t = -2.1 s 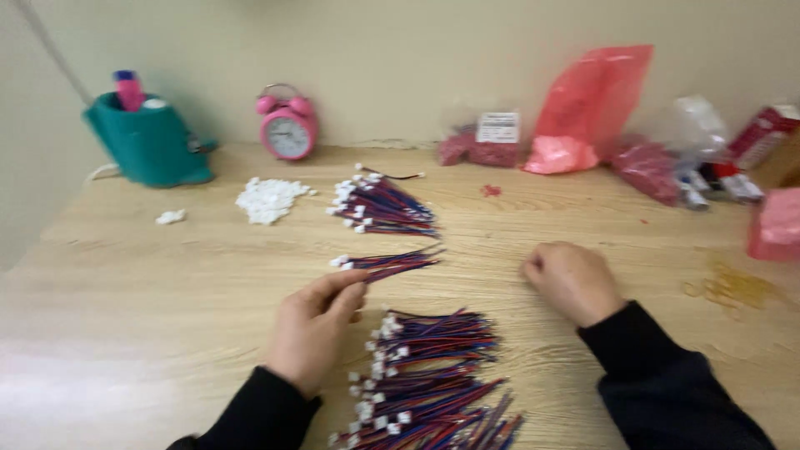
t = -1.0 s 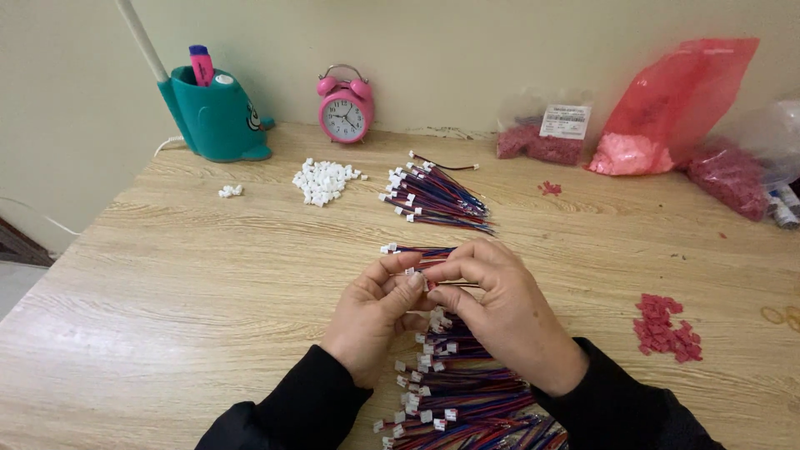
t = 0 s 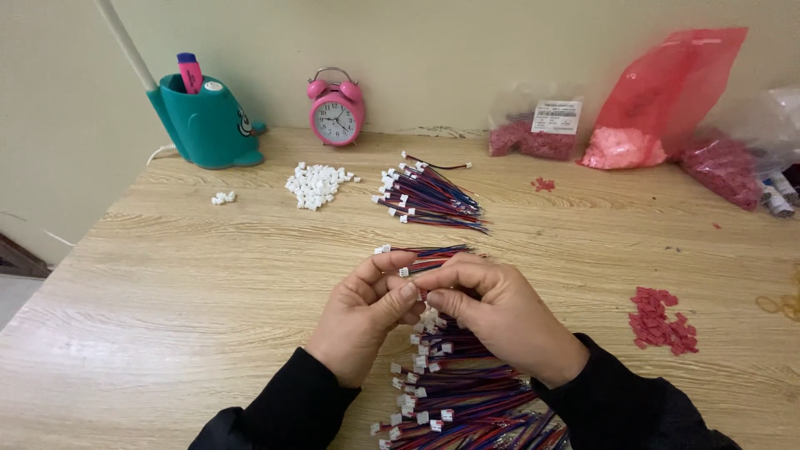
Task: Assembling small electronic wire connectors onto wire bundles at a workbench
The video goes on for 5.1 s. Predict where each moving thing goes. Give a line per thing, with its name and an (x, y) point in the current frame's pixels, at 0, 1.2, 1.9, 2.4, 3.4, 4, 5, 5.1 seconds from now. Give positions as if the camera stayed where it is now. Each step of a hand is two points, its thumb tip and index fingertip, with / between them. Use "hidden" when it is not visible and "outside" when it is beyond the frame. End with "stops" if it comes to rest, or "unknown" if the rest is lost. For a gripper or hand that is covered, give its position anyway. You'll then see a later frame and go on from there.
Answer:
colored wire lead with white connector: hidden hidden (407, 234) (430, 251) (419, 270) (413, 275) (418, 297) (421, 299)
left hand: (413, 288)/(413, 261) (394, 261)/(395, 248) (388, 257)/(385, 245) (404, 275)/(404, 263) (410, 274)/(415, 268) (406, 278)/(403, 264) (415, 302)/(416, 271) (417, 303)/(422, 271)
right hand: (427, 295)/(414, 288) (603, 254)/(592, 242) (622, 264)/(618, 259) (551, 267)/(558, 285) (430, 280)/(425, 271) (413, 285)/(416, 276) (422, 302)/(418, 298) (422, 301)/(424, 298)

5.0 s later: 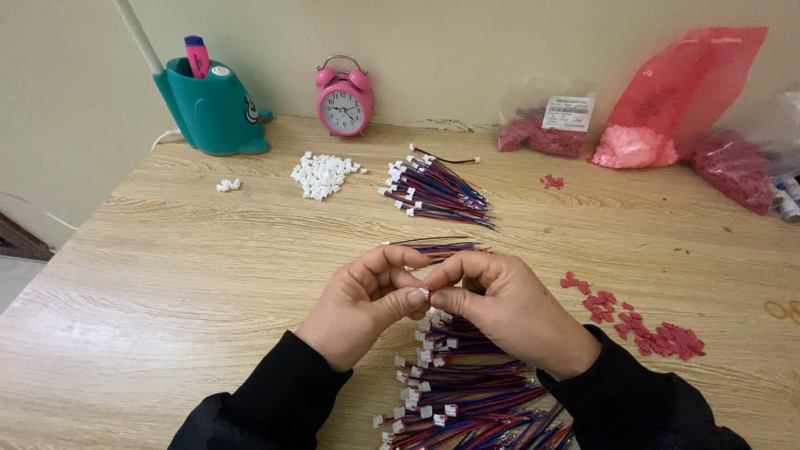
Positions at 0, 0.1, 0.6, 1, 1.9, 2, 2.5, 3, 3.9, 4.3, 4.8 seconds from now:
colored wire lead with white connector: hidden hidden hidden (425, 240) (463, 251) (462, 250) (439, 261) (446, 269) (446, 285) (445, 282) (443, 292)
small red plastic clip: hidden hidden hidden hidden hidden hidden (464, 262) (429, 274) (424, 286) (426, 291) (429, 297)
left hand: (422, 296)/(424, 265) (424, 297)/(429, 265) (372, 243)/(374, 224) (385, 247)/(387, 239) (421, 279)/(420, 269) (419, 279)/(419, 272) (414, 273)/(420, 264) (415, 278)/(412, 259) (416, 282)/(414, 258) (417, 283)/(413, 254) (425, 298)/(423, 264)
right hand: (428, 296)/(424, 292) (428, 295)/(430, 293) (547, 261)/(531, 249) (574, 267)/(575, 268) (563, 270)/(578, 282) (574, 265)/(587, 284) (464, 279)/(455, 253) (425, 283)/(424, 267) (419, 288)/(414, 274) (428, 286)/(416, 272) (424, 299)/(420, 288)

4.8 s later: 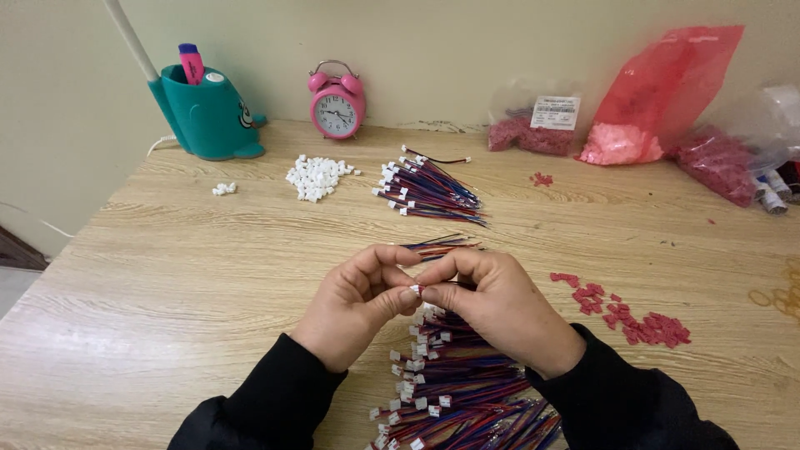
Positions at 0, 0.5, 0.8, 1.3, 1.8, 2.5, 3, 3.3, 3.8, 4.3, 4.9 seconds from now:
colored wire lead with white connector: hidden hidden hidden hidden hidden hidden (440, 246) (439, 247) (428, 246) (430, 259) (426, 274)
left hand: (418, 293)/(415, 260) (410, 288)/(410, 245) (411, 289)/(406, 250) (409, 300)/(409, 263) (415, 304)/(411, 246) (411, 279)/(416, 254) (405, 268)/(410, 255) (406, 263)/(407, 255) (390, 261)/(393, 250) (401, 265)/(411, 261) (412, 276)/(417, 267)
right hand: (416, 293)/(413, 283) (421, 285)/(417, 282) (420, 286)/(417, 286) (419, 299)/(416, 299) (416, 298)/(419, 297) (578, 265)/(575, 259) (553, 273)/(554, 271) (561, 252)/(556, 252) (541, 251)/(531, 236) (454, 266)/(451, 259) (441, 284)/(438, 279)

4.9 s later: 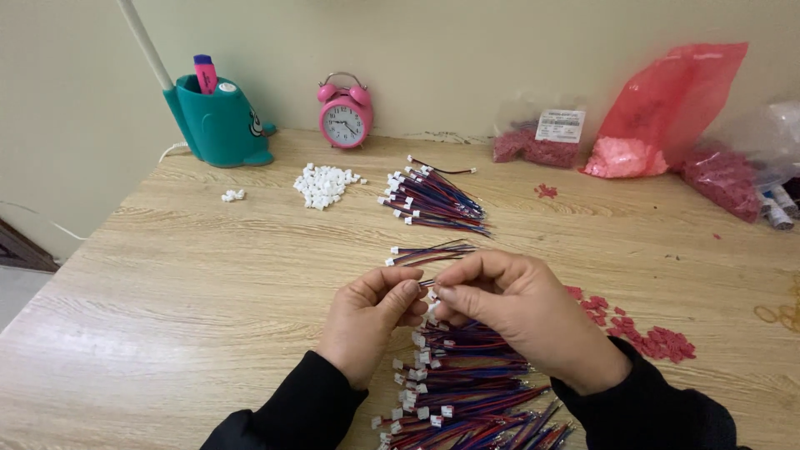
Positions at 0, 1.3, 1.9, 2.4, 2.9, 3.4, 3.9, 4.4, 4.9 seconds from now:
colored wire lead with white connector: (429, 284) (449, 299) (447, 307) (439, 313) (443, 306) hidden hidden hidden hidden
colored wire lead with white connector: hidden hidden hidden hidden hidden (424, 260) (425, 260) (420, 248) (433, 288)
small red plastic clip: (436, 286) (429, 298) (428, 311) (432, 316) hidden hidden hidden hidden hidden
left hand: (415, 286)/(420, 277) (419, 294)/(420, 273) (420, 314)/(420, 277) (425, 321)/(425, 283) (427, 312)/(428, 282) (390, 283)/(376, 269) (392, 275)/(384, 268) (391, 276)/(383, 276) (423, 292)/(426, 283)
right hand: (443, 295)/(440, 290) (425, 302)/(417, 288) (433, 310)/(422, 304) (434, 325)/(428, 317) (426, 316)/(432, 308) (558, 249)/(553, 242) (553, 293)/(556, 293) (543, 247)/(544, 257) (445, 309)/(434, 296)

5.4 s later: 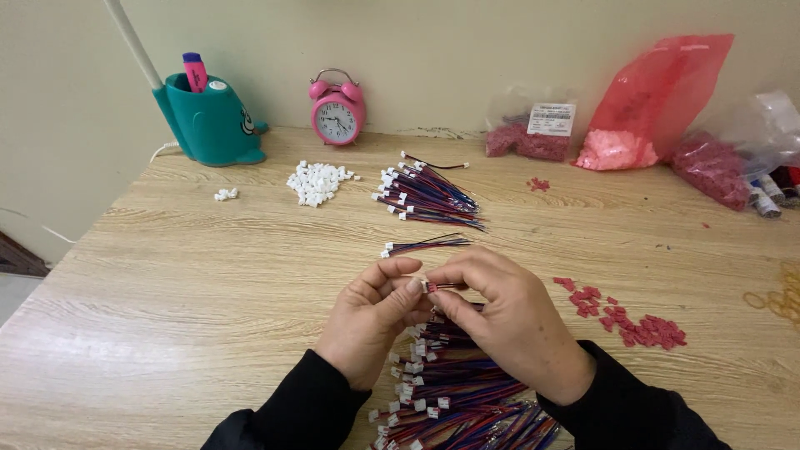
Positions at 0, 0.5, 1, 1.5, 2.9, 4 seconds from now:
colored wire lead with white connector: (448, 286) (452, 289) (451, 293) (450, 302) (451, 299) hidden
small red plastic clip: (432, 286) (432, 287) (431, 292) (432, 308) hidden hidden
left hand: (417, 286)/(416, 269) (418, 288)/(416, 271) (420, 290)/(416, 268) (422, 311)/(423, 279) (434, 314)/(432, 263) (382, 267)/(373, 259)
right hand: (434, 293)/(429, 282) (433, 294)/(427, 284) (429, 301)/(425, 289) (433, 312)/(426, 307) (434, 304)/(434, 300) (554, 279)/(559, 279)

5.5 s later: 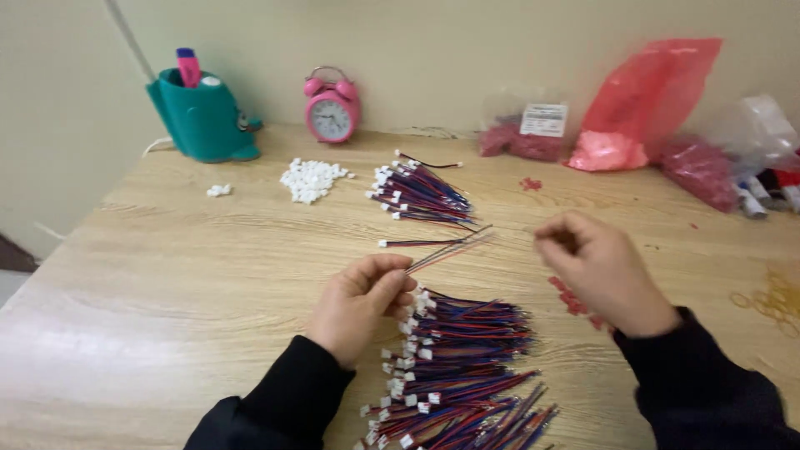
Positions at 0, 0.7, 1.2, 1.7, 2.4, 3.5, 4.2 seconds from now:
colored wire lead with white connector: (445, 250) (434, 264) (437, 273) (436, 277) (439, 285) stops
small red plastic clip: hidden (420, 266) (415, 276) (413, 278) (415, 287) (420, 288) (421, 291)
left hand: (401, 273)/(408, 266) (409, 276)/(415, 264) (403, 278)/(402, 263) (402, 281)/(400, 261) (410, 292)/(406, 267) stops
right hand: (541, 245)/(535, 240) (419, 273)/(424, 260) (413, 283)/(410, 272) (409, 285)/(405, 276) (416, 293)/(412, 287) (420, 292)/(416, 287) (424, 298)/(422, 289)

